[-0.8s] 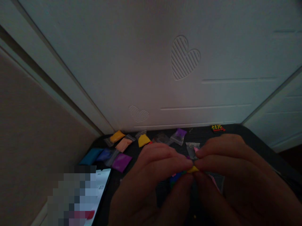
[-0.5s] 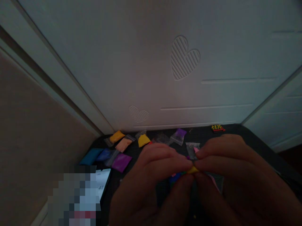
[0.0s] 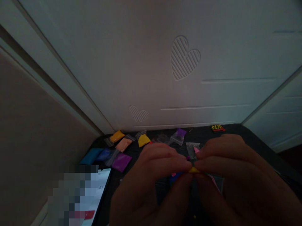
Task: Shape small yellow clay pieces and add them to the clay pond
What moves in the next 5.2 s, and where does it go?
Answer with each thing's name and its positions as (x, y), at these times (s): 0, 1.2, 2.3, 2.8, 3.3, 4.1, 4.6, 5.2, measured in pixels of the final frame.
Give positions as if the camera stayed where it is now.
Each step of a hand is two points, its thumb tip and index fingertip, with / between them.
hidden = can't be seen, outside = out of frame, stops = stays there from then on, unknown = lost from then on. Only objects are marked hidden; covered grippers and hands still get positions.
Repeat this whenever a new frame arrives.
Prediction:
yellow clay piece: (193, 170) (194, 170) (196, 168) (195, 163) (190, 164) (191, 164) (203, 156) (216, 147)
left hand: (185, 175)/(195, 168) (184, 173)/(191, 168) (184, 187)/(192, 164) (181, 180)/(191, 160) (181, 165)/(184, 159) (183, 167)/(184, 159) (169, 176)/(171, 157) (85, 197)/(97, 182)
right hand: (196, 174)/(198, 169) (195, 170)/(194, 168) (196, 172)/(200, 168) (197, 172)/(200, 163) (196, 167)/(193, 164) (197, 166)/(195, 165) unknown

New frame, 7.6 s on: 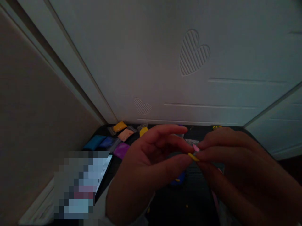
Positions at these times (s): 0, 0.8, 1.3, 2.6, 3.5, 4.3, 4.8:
yellow clay piece: (193, 157) (190, 156) (190, 156) (198, 154) (180, 155) (199, 167) (200, 169)
tiny yellow clay piece: (187, 206) (187, 206) (187, 206) (187, 206) hidden (213, 172) (213, 170)
left hand: (189, 159)/(186, 131) (190, 160)/(187, 133) (191, 157)/(187, 134) (190, 162)/(201, 152) (180, 163)/(179, 153) (195, 169)/(200, 165) (200, 169)/(205, 162)
right hand: (203, 164)/(199, 160) (198, 164)/(193, 159) (201, 165)/(195, 160) (205, 163)/(201, 151) (192, 207)/(188, 206) unknown

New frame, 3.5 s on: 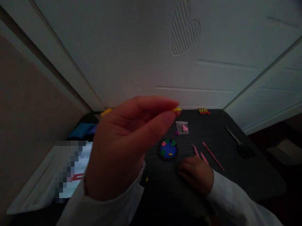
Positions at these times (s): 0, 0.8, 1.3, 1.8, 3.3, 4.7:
yellow clay piece: (176, 110) (191, 115) (192, 116) (191, 118) (180, 107) (171, 109)
tiny yellow clay piece: hidden (200, 124) (201, 122) (196, 123) (181, 115) (178, 119)
left hand: (176, 117)/(175, 107) (188, 119)/(192, 110) (192, 118)/(196, 109) (190, 120)/(194, 112) (176, 112)/(176, 107) (170, 111)/(169, 102)
right hand: (182, 171)/(179, 172) (199, 126)/(206, 113) (196, 128)/(202, 111) (192, 127)/(196, 114) (186, 122)/(182, 112) (183, 127)/(181, 118)

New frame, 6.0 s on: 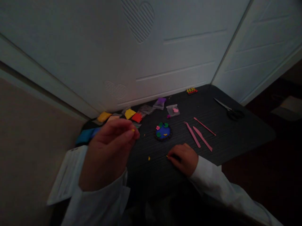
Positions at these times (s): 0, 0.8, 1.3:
yellow clay piece: (134, 131) (156, 153) (154, 155)
left hand: (136, 133)/(130, 125) (157, 155)/(153, 147) (156, 157)/(149, 146)

